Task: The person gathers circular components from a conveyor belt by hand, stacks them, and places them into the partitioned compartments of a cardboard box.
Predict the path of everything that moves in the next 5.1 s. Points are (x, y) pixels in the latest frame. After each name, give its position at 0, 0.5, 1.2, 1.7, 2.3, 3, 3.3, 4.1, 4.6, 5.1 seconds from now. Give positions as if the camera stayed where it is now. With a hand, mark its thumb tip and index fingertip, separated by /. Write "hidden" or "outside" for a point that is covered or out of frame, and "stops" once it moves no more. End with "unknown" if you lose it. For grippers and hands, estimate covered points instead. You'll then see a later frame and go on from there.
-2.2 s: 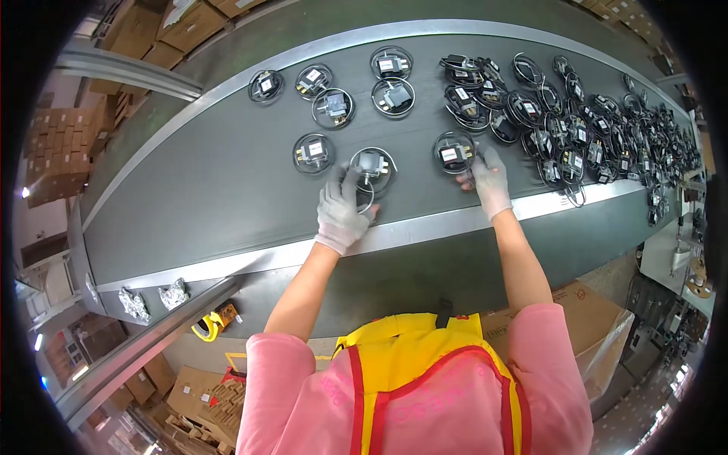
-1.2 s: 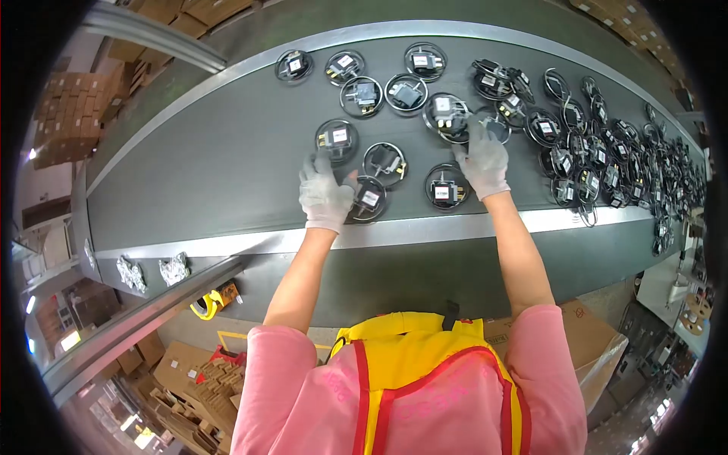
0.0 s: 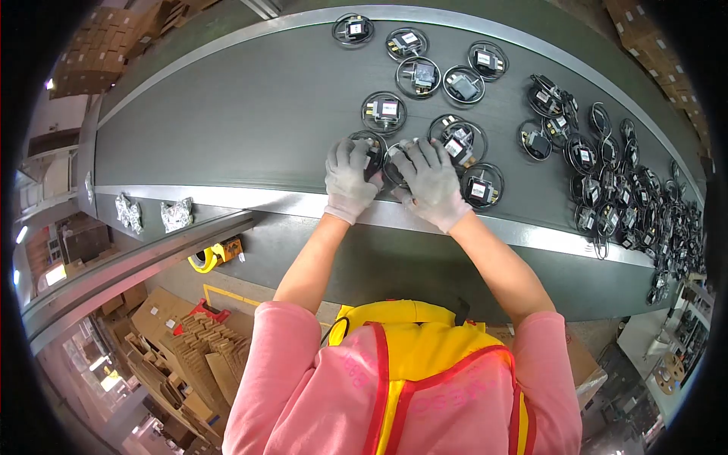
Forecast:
coiled black cable with adapter: (417, 76) (417, 76) (417, 76) (432, 80) (391, 75) stops
coiled black cable with adapter: (463, 85) (463, 85) (463, 85) (463, 85) (464, 94) (407, 75) (373, 113) stops
coiled black cable with adapter: (383, 111) (383, 111) (383, 111) (383, 111) (383, 111) (383, 111) (374, 149) (349, 176) stops
coiled black cable with adapter: (400, 163) (400, 174) (429, 189) stops
coiled black cable with adapter: (364, 154) (332, 154) (328, 144) stops
coiled black cable with adapter: (452, 133) (452, 133) (452, 133) (452, 133) (452, 133) (452, 133) (403, 138) hidden hidden (449, 140)
coiled black cable with adapter: (462, 146) (462, 146) (516, 147) (512, 176) stops
coiled black cable with adapter: (535, 140) (535, 140) (535, 140) (538, 139) (511, 121) stops
bunch of coiled black cables: (544, 97) (544, 97) (544, 97) (544, 97) (542, 95) (508, 77) (448, 134) (431, 123) (443, 134) (412, 135)
bunch of coiled black cables: hidden hidden hidden hidden hidden hidden hidden (403, 147) (410, 157) (274, 144)
left hand: (374, 175)/(367, 142) (354, 168)/(333, 143) (427, 125)/(426, 105) (415, 79)/(410, 74) (466, 91)/(459, 66) (422, 91)/(418, 81) (387, 156)/(392, 150) (399, 164)/(385, 138) (403, 149)/(388, 140) (271, 147)/(264, 153)
right hand: (409, 182)/(402, 152) (404, 164)/(409, 171) (526, 158)/(521, 156) (535, 153)/(553, 141) (557, 106)/(561, 97) (542, 84)/(536, 88) (480, 131)/(470, 135) (445, 138)/(439, 135) (452, 151)/(445, 145) (429, 148)/(432, 138)

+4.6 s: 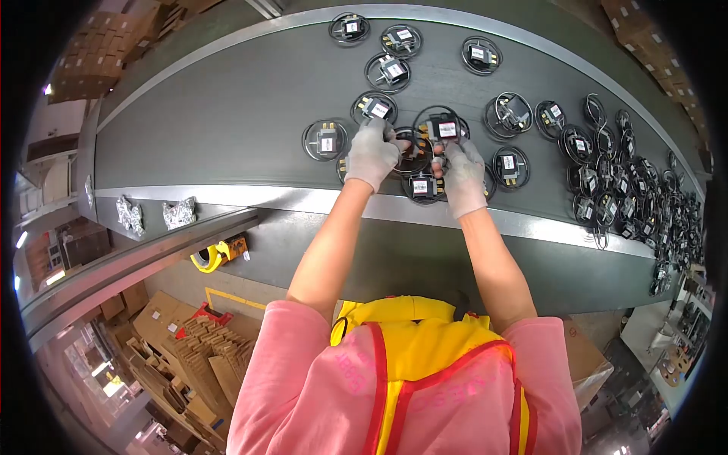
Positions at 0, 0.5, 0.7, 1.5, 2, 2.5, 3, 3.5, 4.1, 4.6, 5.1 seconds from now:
coiled black cable with adapter: (481, 55) (481, 55) (481, 55) (481, 55) (481, 55) (481, 55) (481, 55) (481, 55) (481, 55) (481, 55) (430, 85)
bunch of coiled black cables: (441, 129) (408, 132) (410, 130) (347, 177) (382, 147) (448, 127) (460, 117) (425, 27) (458, 15) (477, 58) (443, 92)
bunch of coiled black cables: (409, 150) (276, 140) (280, 156) (283, 155) (306, 125) (340, 141) (367, 105) (346, 59) (344, 53) (319, 21) (346, 25)
left hand: (402, 143)/(387, 134) (274, 143)/(266, 149) (291, 165)/(283, 164) (283, 184)/(287, 169) (304, 141)/(305, 139) (335, 175)/(336, 160) (365, 137)/(362, 121) (360, 84)/(354, 74) (340, 53)/(337, 51) (329, 24)/(324, 23) (359, 49)/(348, 38)
right hand: (450, 142)/(444, 137) (427, 140)/(430, 131) (417, 151)/(423, 137) (364, 201)/(355, 187) (380, 174)/(382, 164) (442, 154)/(443, 145) (450, 143)/(454, 135) (416, 45)/(416, 35) (452, 15)/(465, 10) (479, 54)/(482, 61) (439, 112)/(431, 99)

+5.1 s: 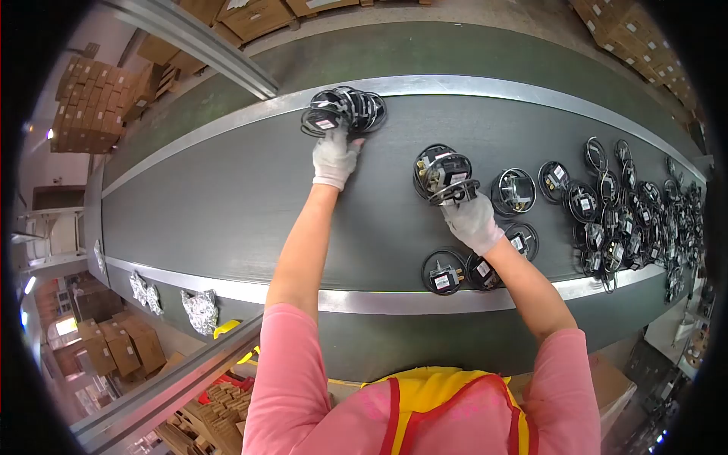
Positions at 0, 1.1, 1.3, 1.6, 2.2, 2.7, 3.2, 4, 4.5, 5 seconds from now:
bunch of coiled black cables: (448, 179) (605, 347) (619, 404) outside outside outside outside outside (507, 453) hidden
bunch of coiled black cables: (342, 113) (515, 281) (565, 361) (570, 453) (534, 452) (528, 439) (527, 434) (528, 432) (523, 427) (523, 426)
left hand: (359, 138)/(346, 127) (511, 294)/(510, 256) (554, 381)/(566, 344) outside/(572, 447) outside (521, 447)/(528, 437) (525, 434)/(535, 421) (524, 432)/(529, 424) (518, 428)/(522, 420) (521, 415)/(532, 406)
right hand: (447, 206)/(439, 194) (583, 369)/(596, 352) (603, 414)/(613, 406) outside outside outside outside outside (507, 454)/(504, 454) (514, 441)/(520, 436)

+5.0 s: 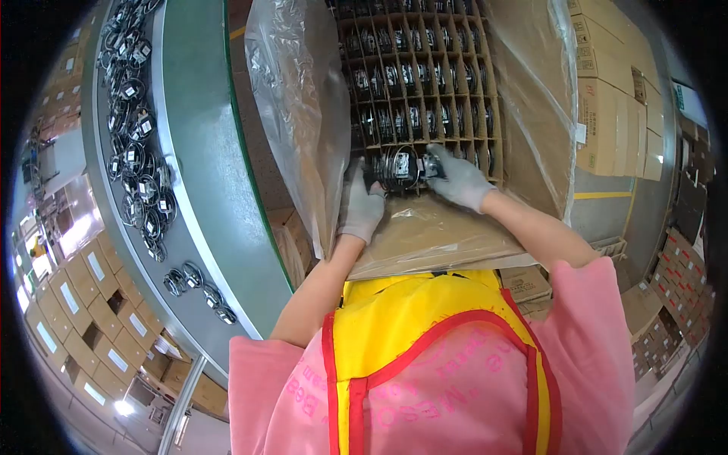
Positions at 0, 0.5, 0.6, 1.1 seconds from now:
bunch of coiled black cables: (400, 167) (396, 168) (396, 168) (383, 178)
left hand: (371, 184)/(359, 162) (391, 188)/(385, 164) (391, 186)/(386, 163) (386, 184)/(386, 168)
right hand: (427, 184)/(435, 157) (415, 182)/(416, 149) (410, 189)/(407, 144) (437, 166)/(434, 147)

